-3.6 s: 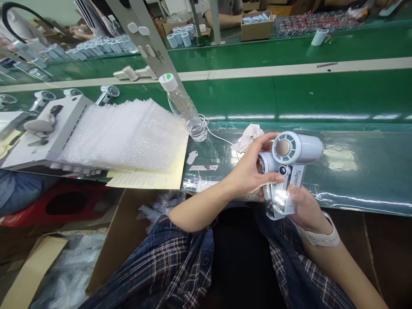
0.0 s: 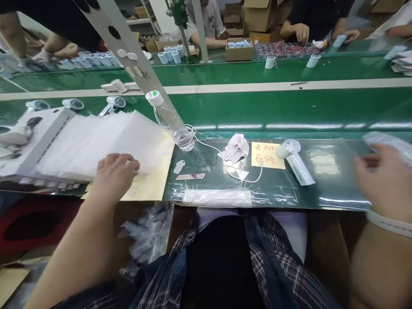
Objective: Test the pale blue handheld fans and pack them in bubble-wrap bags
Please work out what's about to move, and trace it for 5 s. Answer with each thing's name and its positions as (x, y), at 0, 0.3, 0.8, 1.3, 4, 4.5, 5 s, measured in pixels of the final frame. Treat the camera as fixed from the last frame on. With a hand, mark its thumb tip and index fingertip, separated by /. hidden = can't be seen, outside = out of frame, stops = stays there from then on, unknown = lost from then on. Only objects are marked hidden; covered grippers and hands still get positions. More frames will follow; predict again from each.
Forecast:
pale blue handheld fan: (295, 160) (275, 165) (281, 180) (254, 174) hidden hidden hidden
bubble-wrap bag: (132, 142) (136, 151) (219, 164) (218, 165) hidden hidden hidden
left hand: (137, 169)/(136, 172) (132, 155)/(130, 161) (251, 176)/(252, 176) (236, 159)/(236, 149) unknown

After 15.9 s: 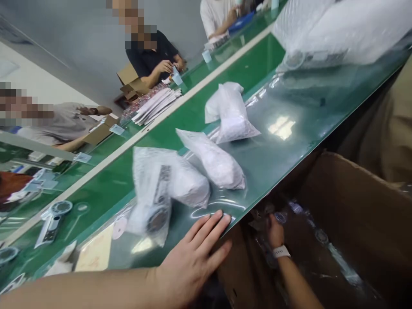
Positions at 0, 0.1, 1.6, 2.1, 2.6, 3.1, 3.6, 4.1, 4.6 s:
pale blue handheld fan: (57, 220) (57, 220) (66, 214) (32, 243) (35, 221) outside outside outside outside
left hand: (220, 263)/(229, 245) (220, 257)/(228, 244) (63, 224)/(57, 224) (36, 243)/(10, 262) (22, 223)/(34, 224) outside outside outside outside
right hand: (267, 213)/(268, 219) (276, 220)/(276, 222) outside/(100, 285) (65, 293)/(84, 283) (42, 303)/(78, 275) outside outside outside outside

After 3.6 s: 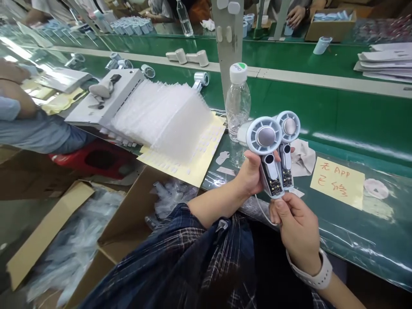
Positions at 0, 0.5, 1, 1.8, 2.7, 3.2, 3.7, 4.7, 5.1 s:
pale blue handheld fan: (267, 154) (257, 156) (264, 159) (267, 173) (333, 195) (330, 191) (321, 187) (319, 189) (319, 193)
pale blue handheld fan: (286, 144) (284, 150) (286, 153) (291, 158) (361, 210) (349, 205) (346, 206) (348, 214) (348, 209)
white charging cable: (263, 211) (273, 214) (272, 212) hidden (262, 149) stops
left hand: (246, 152)/(274, 164) (235, 148)/(269, 165) (240, 150)/(271, 168) (237, 170)/(272, 181) (328, 219)/(313, 192) (325, 219)/(314, 193) (319, 211)/(309, 189) (322, 206)/(307, 186) (318, 190)/(299, 183)
right hand: (278, 194)/(276, 210) (283, 198)/(279, 206) (288, 197)/(284, 217) (288, 201)/(280, 213) (334, 225)/(332, 208) (325, 217)/(325, 201) (324, 217)/(323, 201) (332, 220)/(322, 210) (366, 215)/(325, 203)

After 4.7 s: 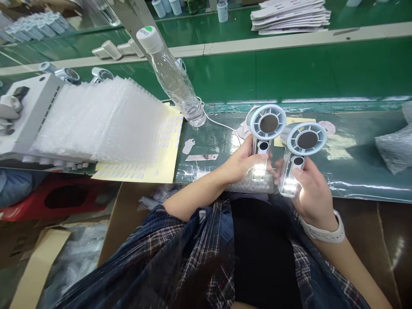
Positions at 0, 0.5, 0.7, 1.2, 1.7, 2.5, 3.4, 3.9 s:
pale blue handheld fan: (264, 140) (266, 145) (267, 144) (273, 153) (268, 147) (301, 150) (306, 169) hidden
pale blue handheld fan: (299, 155) (300, 152) (299, 154) (313, 158) (310, 161) (339, 161) (389, 178) hidden
left hand: (274, 156)/(265, 145) (265, 142)/(258, 145) (258, 145)/(257, 143) (266, 171)/(271, 156) (267, 145)/(269, 148) (306, 166)/(276, 150) (307, 160)/(326, 151) unknown
right hand: (289, 166)/(283, 162) (313, 151)/(284, 155) (310, 155)/(286, 150) (318, 163)/(300, 156) (317, 156)/(293, 160) (344, 154)/(328, 150) (339, 184)/(357, 154) unknown

